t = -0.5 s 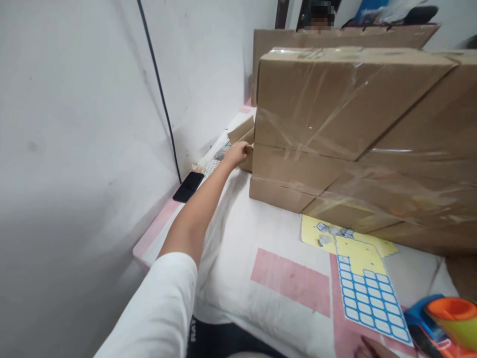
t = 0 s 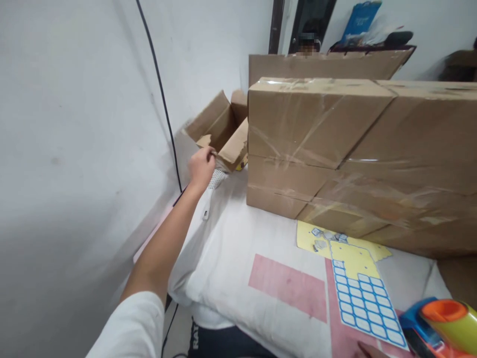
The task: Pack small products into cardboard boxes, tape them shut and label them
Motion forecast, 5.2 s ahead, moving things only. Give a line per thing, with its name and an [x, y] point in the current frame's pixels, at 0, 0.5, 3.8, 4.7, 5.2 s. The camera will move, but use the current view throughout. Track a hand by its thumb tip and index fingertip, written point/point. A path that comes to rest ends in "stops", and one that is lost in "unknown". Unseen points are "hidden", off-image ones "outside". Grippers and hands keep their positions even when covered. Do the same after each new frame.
cardboard box with torn flaps: [221, 132] [230, 269] hidden [263, 288] [276, 276]
silver and green snack bag: [221, 164] [221, 164] [204, 149] [295, 279] [284, 277]
left hand: [211, 158]/[217, 154] [173, 273]/[184, 271] [200, 151]/[199, 150] [245, 269]/[236, 285] [246, 251]/[251, 237]

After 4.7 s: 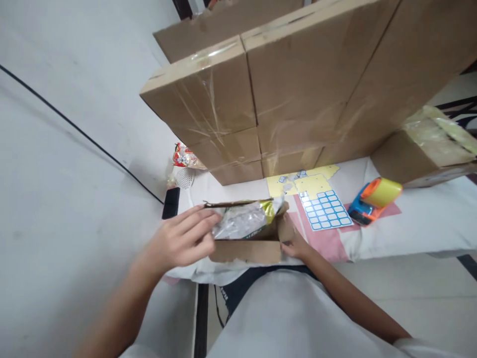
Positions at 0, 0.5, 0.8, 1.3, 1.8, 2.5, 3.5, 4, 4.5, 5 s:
cardboard box with torn flaps: [247, 237] [246, 224] [247, 225] [247, 227] [250, 219] [247, 218] [242, 219] stops
sheet of blue-bordered labels: [321, 202] [321, 202] [321, 202] [321, 202] [321, 202] [321, 202] [323, 216] [308, 265] [290, 272] [297, 259]
left hand: [207, 230]/[204, 243] [222, 219]/[223, 208] [225, 263]/[213, 219] [237, 264]/[227, 225] [228, 225]/[226, 216] [248, 236]/[241, 223] [264, 246]/[266, 238] [299, 267]/[290, 237] [278, 274]/[276, 245] [273, 262]/[263, 232]
right hand: [275, 243]/[273, 217] [280, 239]/[281, 212] [282, 225]/[274, 212] [273, 220]/[274, 192] [277, 216]/[267, 212] [278, 217]/[277, 198] [326, 213]/[320, 209] [304, 285]/[291, 256] [278, 284]/[275, 260] [291, 267]/[285, 249]

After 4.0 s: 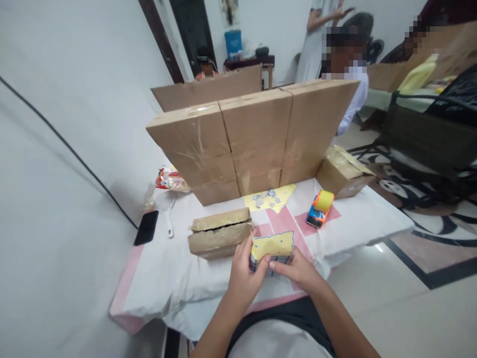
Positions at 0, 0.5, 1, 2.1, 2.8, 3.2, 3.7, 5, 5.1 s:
sheet of blue-bordered labels: [272, 251] [258, 256] [263, 246] [290, 206] [297, 209] stops
small blue-bordered label: hidden hidden hidden [220, 252] [229, 255] [237, 256] [231, 265] [258, 245] [260, 244]
left hand: [266, 255]/[258, 231] [249, 258]/[247, 236] [245, 251]/[236, 225] [221, 251]/[219, 260] [226, 255]/[224, 250] [235, 256]/[237, 255] [229, 265]/[230, 265] [255, 246]/[255, 243] [259, 246]/[259, 243]
right hand: [268, 264]/[259, 247] [249, 264]/[247, 251] [259, 251]/[255, 242] [290, 201]/[295, 191] [297, 202]/[301, 190] [286, 202]/[287, 199] [284, 197]/[288, 197] [261, 245]/[259, 242] [263, 245]/[262, 246]

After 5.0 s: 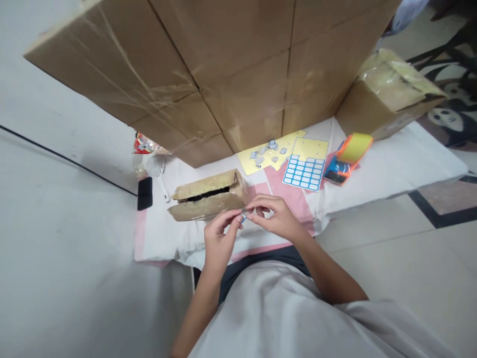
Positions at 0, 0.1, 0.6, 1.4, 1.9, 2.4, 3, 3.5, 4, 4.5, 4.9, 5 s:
sheet of blue-bordered labels: [306, 164] [306, 164] [306, 164] [306, 164] [306, 164] [306, 164] [307, 174] [320, 192] [313, 190] stops
small blue-bordered label: [243, 216] [246, 215] [248, 190] [246, 191] [245, 189] hidden hidden hidden hidden hidden hidden hidden
left hand: [240, 217]/[242, 212] [245, 216]/[246, 212] [200, 200]/[197, 196] [202, 195]/[198, 189] [203, 194]/[198, 187] [202, 197]/[200, 190] stops
right hand: [247, 216]/[245, 213] [250, 215]/[248, 217] [249, 186]/[250, 190] [246, 190]/[246, 192] [246, 191]/[248, 174] [329, 170]/[362, 146] [294, 187]/[297, 173] [275, 184]/[273, 171] [260, 174]/[264, 159] [249, 173]/[249, 161] [267, 173]/[266, 160] [263, 175]/[262, 162]

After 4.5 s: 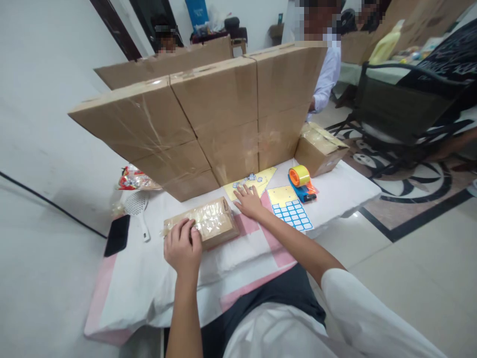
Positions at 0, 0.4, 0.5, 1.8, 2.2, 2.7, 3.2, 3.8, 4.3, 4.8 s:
left hand: [193, 228]/[193, 220] [193, 228]/[193, 220] [193, 228]/[193, 220] [193, 221]/[195, 217] [208, 210]/[210, 211] [209, 212]/[210, 215] [206, 217]/[208, 219] [204, 222]/[206, 221] [160, 235]/[152, 231] [165, 238]/[162, 234]
right hand: [235, 202]/[234, 191] [250, 201]/[248, 190] [247, 203]/[245, 192] [254, 170]/[255, 167] [256, 175]/[254, 171] [262, 175]/[257, 174] [253, 196]/[250, 198] [250, 180]/[245, 180] [263, 188]/[256, 185] [256, 184]/[252, 183]

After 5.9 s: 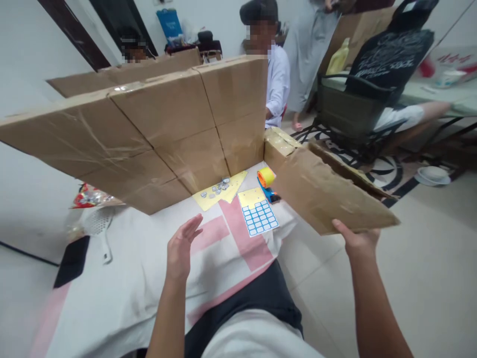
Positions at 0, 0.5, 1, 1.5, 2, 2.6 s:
cardboard box with torn flaps: [332, 191] [296, 159] [292, 158] stops
left hand: [180, 231]/[194, 219] [149, 262]/[163, 252] [203, 212]/[210, 208] [286, 167]/[296, 154] [288, 167]/[295, 155] [286, 162]/[293, 150]
right hand: [327, 218]/[354, 201] [292, 178]/[324, 166] unknown

